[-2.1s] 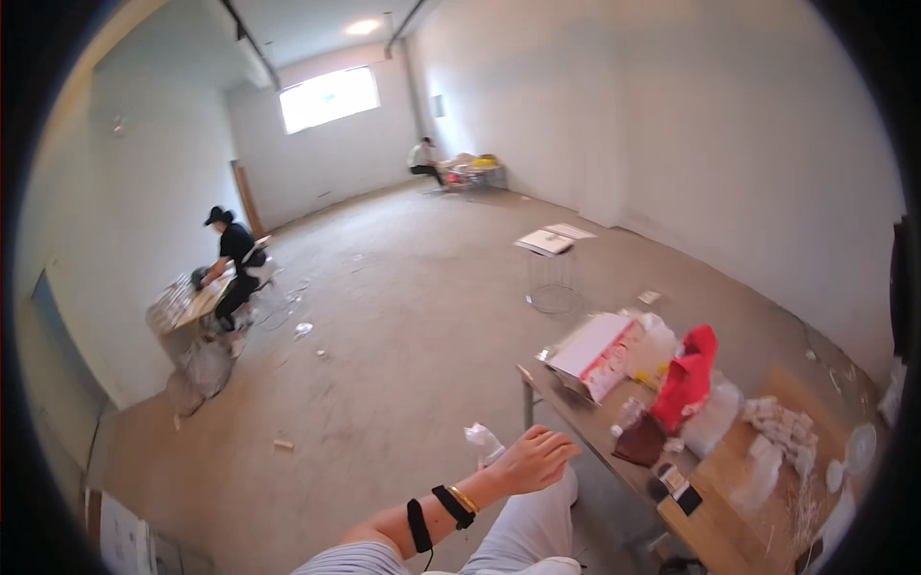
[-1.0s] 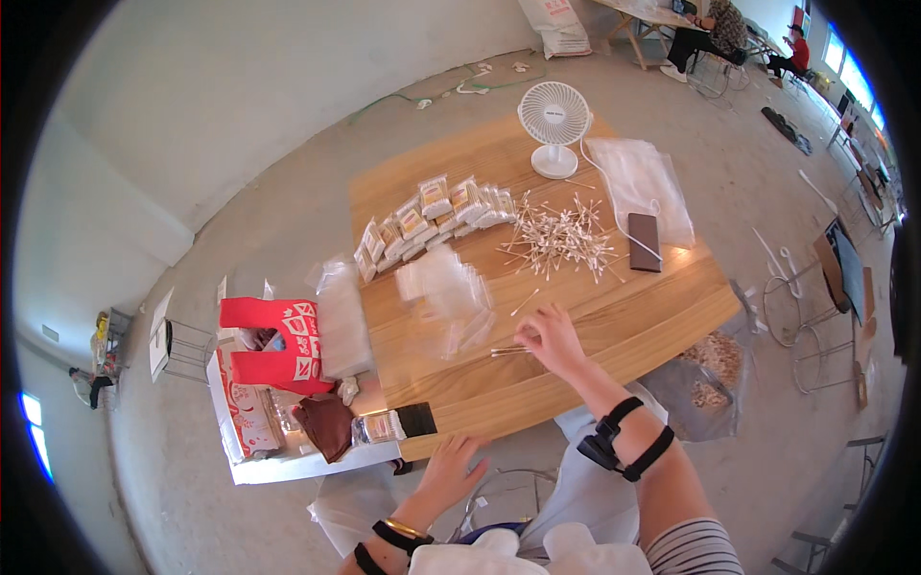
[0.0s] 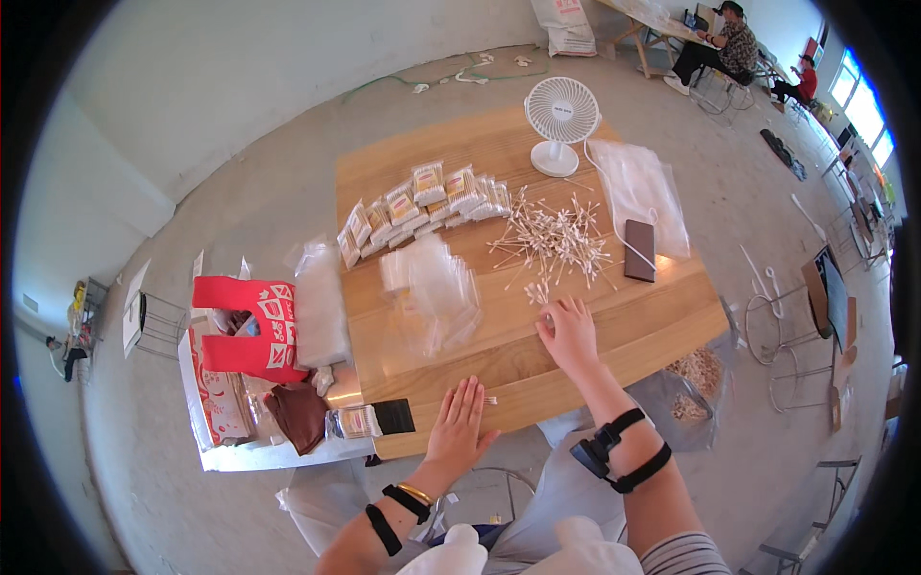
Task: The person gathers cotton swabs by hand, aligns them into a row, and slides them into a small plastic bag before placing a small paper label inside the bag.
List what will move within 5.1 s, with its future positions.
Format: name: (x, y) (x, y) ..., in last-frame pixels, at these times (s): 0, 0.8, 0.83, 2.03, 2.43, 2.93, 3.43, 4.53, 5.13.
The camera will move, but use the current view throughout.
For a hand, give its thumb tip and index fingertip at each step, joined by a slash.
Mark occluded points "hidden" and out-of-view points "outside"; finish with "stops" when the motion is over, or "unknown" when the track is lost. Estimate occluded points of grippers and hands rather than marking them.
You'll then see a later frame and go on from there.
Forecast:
bunch of cotton swabs: (488, 401) (492, 404) (491, 405) (491, 386) (492, 392) (488, 385) (482, 381) (477, 398) (461, 396)
left hand: (498, 431)/(478, 385) (502, 433)/(482, 389) (502, 433)/(482, 389) (506, 411)/(479, 366) (504, 426)/(480, 381) (502, 419)/(472, 374) (502, 400)/(466, 355) (489, 419)/(461, 373) (473, 402)/(435, 364)
right hand: (540, 325)/(547, 306) (510, 357)/(515, 353) (505, 363)/(508, 359) (525, 277)/(520, 266) (512, 322)/(513, 317) (494, 362)/(487, 355) (525, 355)/(517, 347) (496, 358)/(484, 348) (476, 371)/(465, 357)

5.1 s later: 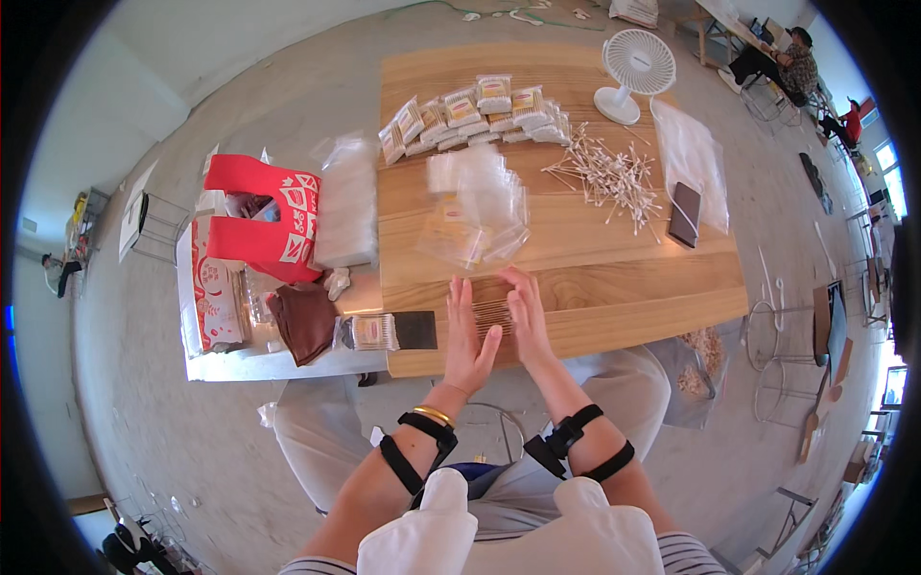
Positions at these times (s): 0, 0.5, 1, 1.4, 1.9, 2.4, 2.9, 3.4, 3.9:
bunch of cotton swabs: (491, 318) (496, 318) (500, 320) (502, 320) (494, 321) (448, 326) (418, 329) (401, 329) (398, 329)
left hand: (503, 326)/(468, 279) (502, 344)/(475, 297) (516, 357)/(490, 306) (511, 355)/(487, 307) (512, 346)/(481, 297) (353, 313)/(343, 307) (358, 299)/(374, 320) (355, 298)/(373, 312) (362, 298)/(369, 315)
right hand: (512, 293)/(501, 277) (528, 315)/(520, 293) (557, 279)/(562, 277) (505, 339)/(514, 294) (495, 340)/(505, 295) (454, 347)/(465, 300) (429, 346)/(429, 303) (390, 357)/(407, 301) (393, 362)/(408, 307)

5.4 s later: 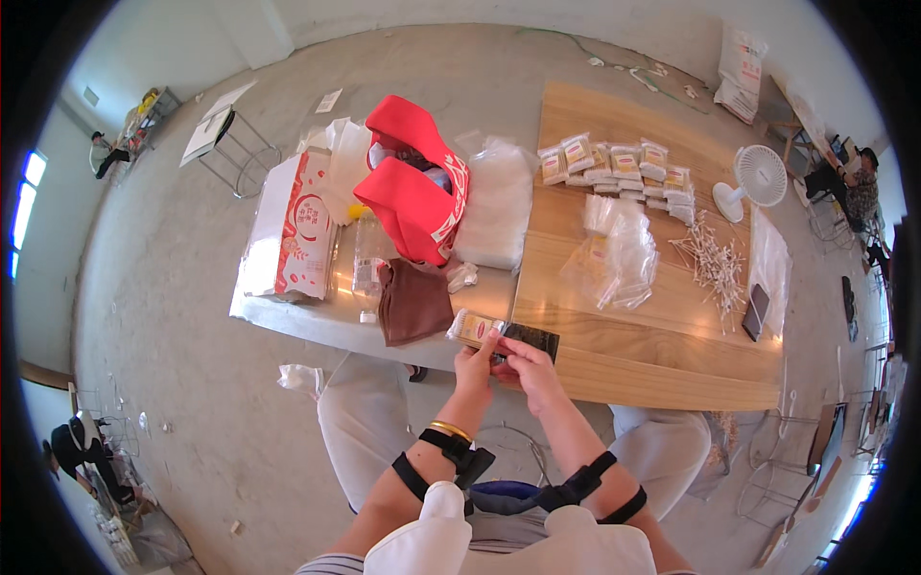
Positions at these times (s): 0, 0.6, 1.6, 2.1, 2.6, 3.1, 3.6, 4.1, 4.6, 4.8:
small labeled bag of cotton swabs: (476, 331) (476, 329) (471, 329) (442, 325) (388, 347) (377, 395) (490, 482) (528, 464) (536, 459) (540, 447)
left hand: (494, 330)/(492, 333) (489, 322)/(484, 324) (482, 325)/(481, 322) (450, 319)/(451, 317) (389, 335)/(410, 313) (390, 375)/(389, 332) (474, 431)/(473, 391) (514, 429)/(521, 402) (533, 419)/(542, 391) (534, 406)/(541, 384)
right hand: (511, 355)/(502, 337) (520, 330)/(514, 320) (518, 331)/(512, 323) (475, 340)/(472, 330) (434, 355)/(437, 335) (438, 406)/(444, 395) (531, 442)/(547, 431) (560, 415)/(553, 402) (566, 415)/(563, 408) (564, 406)/(562, 400)

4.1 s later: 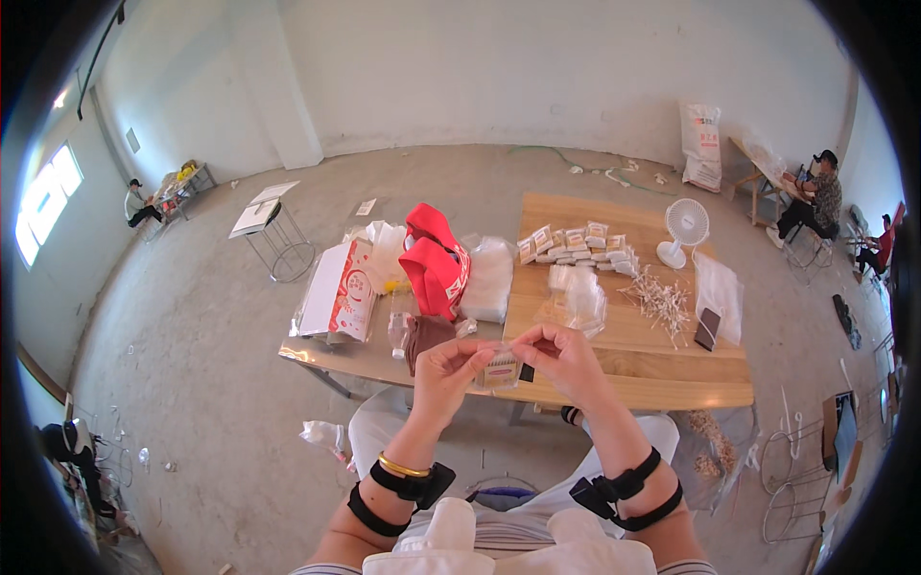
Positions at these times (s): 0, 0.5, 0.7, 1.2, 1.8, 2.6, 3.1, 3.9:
small labeled bag of cotton swabs: (498, 369) (505, 370) (509, 368) (523, 368) (549, 371) (558, 367) (580, 341) (609, 233)
left hand: (489, 354)/(493, 344) (500, 351)/(506, 340) (502, 350)/(507, 342) (525, 363)/(518, 365) (536, 388)/(523, 387) (551, 392)/(548, 388) (564, 388)/(564, 390) (530, 382)/(529, 382)
right hand: (516, 350)/(513, 346) (520, 349)/(518, 348) (520, 349)/(519, 348) (541, 363)/(549, 365) (540, 392)/(553, 395) (548, 371)/(552, 371) (572, 360)/(564, 365) (620, 252)/(629, 254)

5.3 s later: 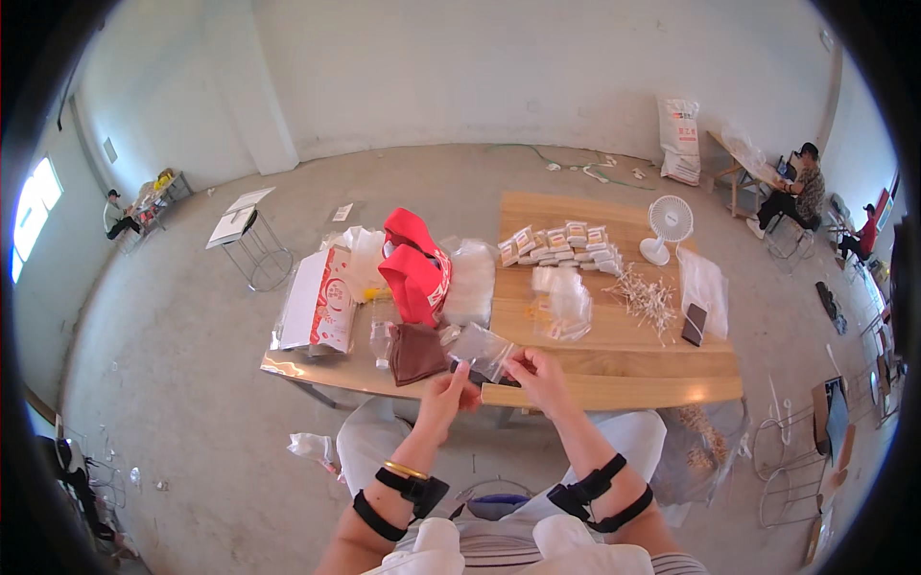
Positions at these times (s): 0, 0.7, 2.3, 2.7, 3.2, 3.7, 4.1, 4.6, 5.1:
empty clear plastic bag: (482, 351) (470, 413) (473, 369) (461, 372) stops
left hand: (470, 370)/(469, 384) (478, 436)/(473, 391) (483, 397)/(480, 350) (497, 428)/(495, 387) (463, 431)/(462, 414) (335, 366)/(313, 361) (348, 338)/(323, 323) (471, 353)/(457, 328) (469, 374)/(453, 337)
right hand: (504, 363)/(501, 365) (477, 414)/(483, 416) (497, 404)/(495, 408) (543, 377)/(549, 375) (544, 378)/(550, 374) (473, 335)/(475, 314) (443, 316)/(435, 300) (526, 312)/(519, 305) (506, 331)/(500, 325)

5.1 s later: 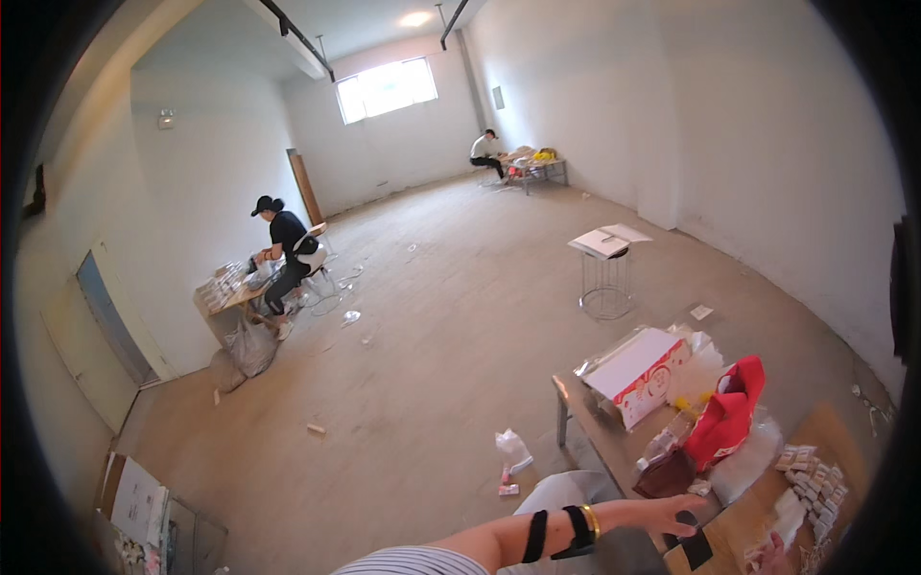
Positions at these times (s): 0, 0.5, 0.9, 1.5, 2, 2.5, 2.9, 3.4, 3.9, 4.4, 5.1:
left hand: (687, 532)/(706, 495) (635, 479)/(639, 441) (644, 484)/(650, 441) (647, 502)/(658, 462) (662, 528)/(682, 531) unknown
right hand: (732, 524)/(734, 514) (712, 541)/(718, 533) (685, 556)/(696, 539) (685, 564)/(690, 555) outside/(690, 572) outside outside (796, 557)/(795, 539) (723, 473)/(739, 448) (699, 501)/(718, 473) unknown

